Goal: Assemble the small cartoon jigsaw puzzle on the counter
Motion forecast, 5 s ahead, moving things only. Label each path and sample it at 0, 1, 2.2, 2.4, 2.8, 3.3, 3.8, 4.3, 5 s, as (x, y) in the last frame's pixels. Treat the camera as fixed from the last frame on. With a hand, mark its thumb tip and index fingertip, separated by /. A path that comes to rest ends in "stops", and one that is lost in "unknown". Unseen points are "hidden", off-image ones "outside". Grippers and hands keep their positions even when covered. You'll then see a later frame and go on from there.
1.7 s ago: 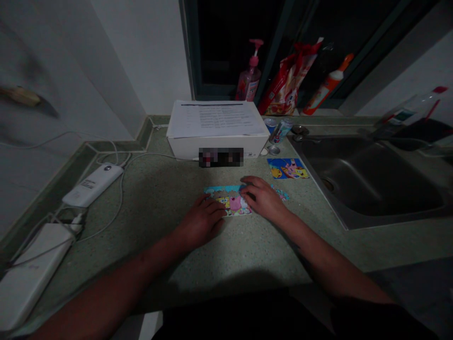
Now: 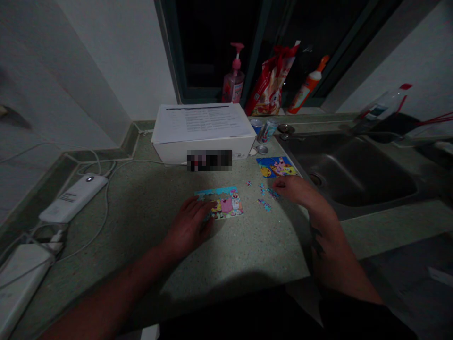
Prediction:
small blue jigsaw piece: (273, 193) (271, 195) (234, 196) (227, 194) stops
left hand: (210, 217)/(217, 206) (209, 216)/(216, 205) (213, 221)/(219, 219) stops
right hand: (277, 189)/(274, 191) (273, 196)/(275, 198) (236, 195)/(235, 196) (228, 195)/(225, 192) stops

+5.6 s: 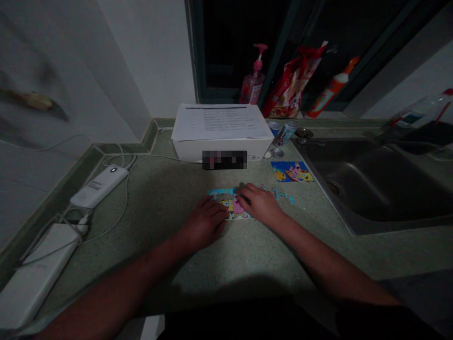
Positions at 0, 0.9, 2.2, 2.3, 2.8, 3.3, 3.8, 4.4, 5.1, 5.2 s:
small blue patterned jigsaw piece: hidden (273, 205) (273, 205) (273, 205) (273, 204) (272, 204) (269, 204) (247, 193) (241, 193) (241, 193)
right hand: (238, 197)/(235, 195) (291, 172)/(289, 173) (276, 208)/(276, 208) (276, 208)/(277, 208) (276, 206)/(272, 206) (278, 205)/(275, 205) (275, 206)/(275, 207) (252, 197)/(248, 196) (245, 195)/(240, 195) (245, 195)/(240, 195)

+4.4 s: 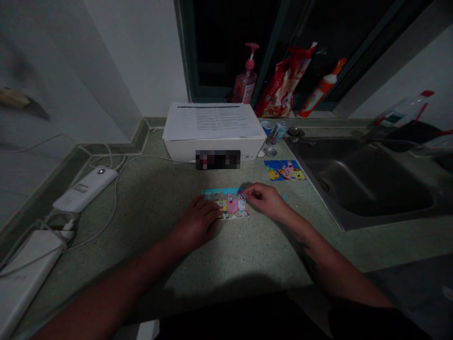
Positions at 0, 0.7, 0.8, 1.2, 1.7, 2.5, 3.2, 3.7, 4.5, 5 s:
small blue patterned jigsaw piece: (241, 193) (234, 193) (234, 193) (234, 193) (236, 194) (228, 210) (224, 210) (224, 211) stops
right hand: (246, 196)/(241, 195) (239, 195)/(234, 194) (238, 194)/(234, 194) (238, 194)/(234, 194) (239, 196)/(235, 195) (225, 210)/(227, 210) (225, 212)/(225, 208) (226, 211)/(224, 211) (224, 214)/(225, 212) (225, 216)/(222, 208)

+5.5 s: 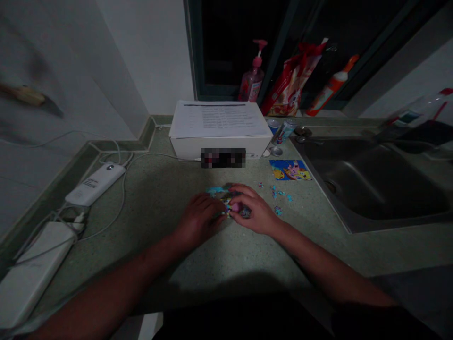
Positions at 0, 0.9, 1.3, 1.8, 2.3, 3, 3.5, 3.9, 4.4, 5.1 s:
small blue patterned jigsaw piece: (228, 212) (227, 194) stops
right hand: (231, 211)/(230, 206) (229, 196)/(226, 192) (229, 196)/(226, 192) (228, 197)/(227, 193) (228, 197)/(227, 194) (228, 197)/(227, 198) (243, 185)/(239, 185) (284, 194)/(281, 196) (281, 211)/(279, 209) (279, 211)/(279, 212)

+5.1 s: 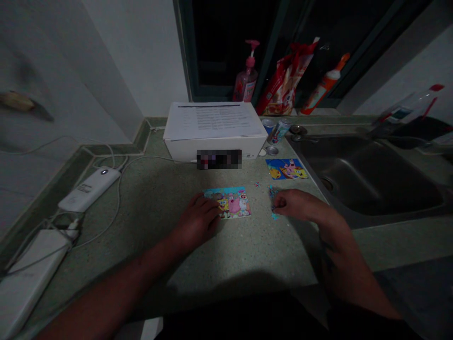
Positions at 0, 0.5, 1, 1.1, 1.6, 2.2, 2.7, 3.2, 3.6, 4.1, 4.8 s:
small blue and white jigsaw piece: (273, 208) (267, 206) (230, 203) (225, 209) (223, 210) (216, 198) stops
left hand: (218, 216)/(223, 214) (218, 216)/(224, 215) (220, 214)/(222, 210) (220, 214)/(221, 211) (217, 214)/(221, 215) (214, 200)/(217, 201) (217, 199)/(218, 199) (217, 199)/(220, 198) (216, 199)/(220, 197) (213, 206)/(221, 202) (213, 206)/(221, 202)
right hand: (276, 210)/(276, 211) (269, 208)/(268, 206) (227, 202)/(233, 204) (222, 207)/(227, 208) (222, 210)/(226, 211) (230, 203)/(223, 199) (228, 207)/(222, 200) stops

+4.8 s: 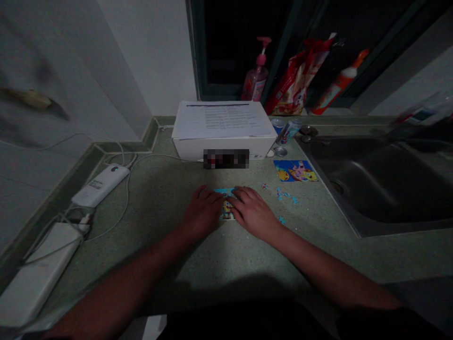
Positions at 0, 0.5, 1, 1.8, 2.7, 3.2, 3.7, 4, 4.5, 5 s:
left hand: (219, 206)/(227, 202) (219, 207)/(228, 202) (221, 208)/(227, 207) (216, 203)/(221, 201) (206, 204)/(216, 193) (205, 203)/(215, 191) (200, 200)/(210, 189) stops
right hand: (232, 208)/(226, 200) (233, 207)/(227, 198) (276, 179)/(269, 173) (269, 188)/(264, 183) stops

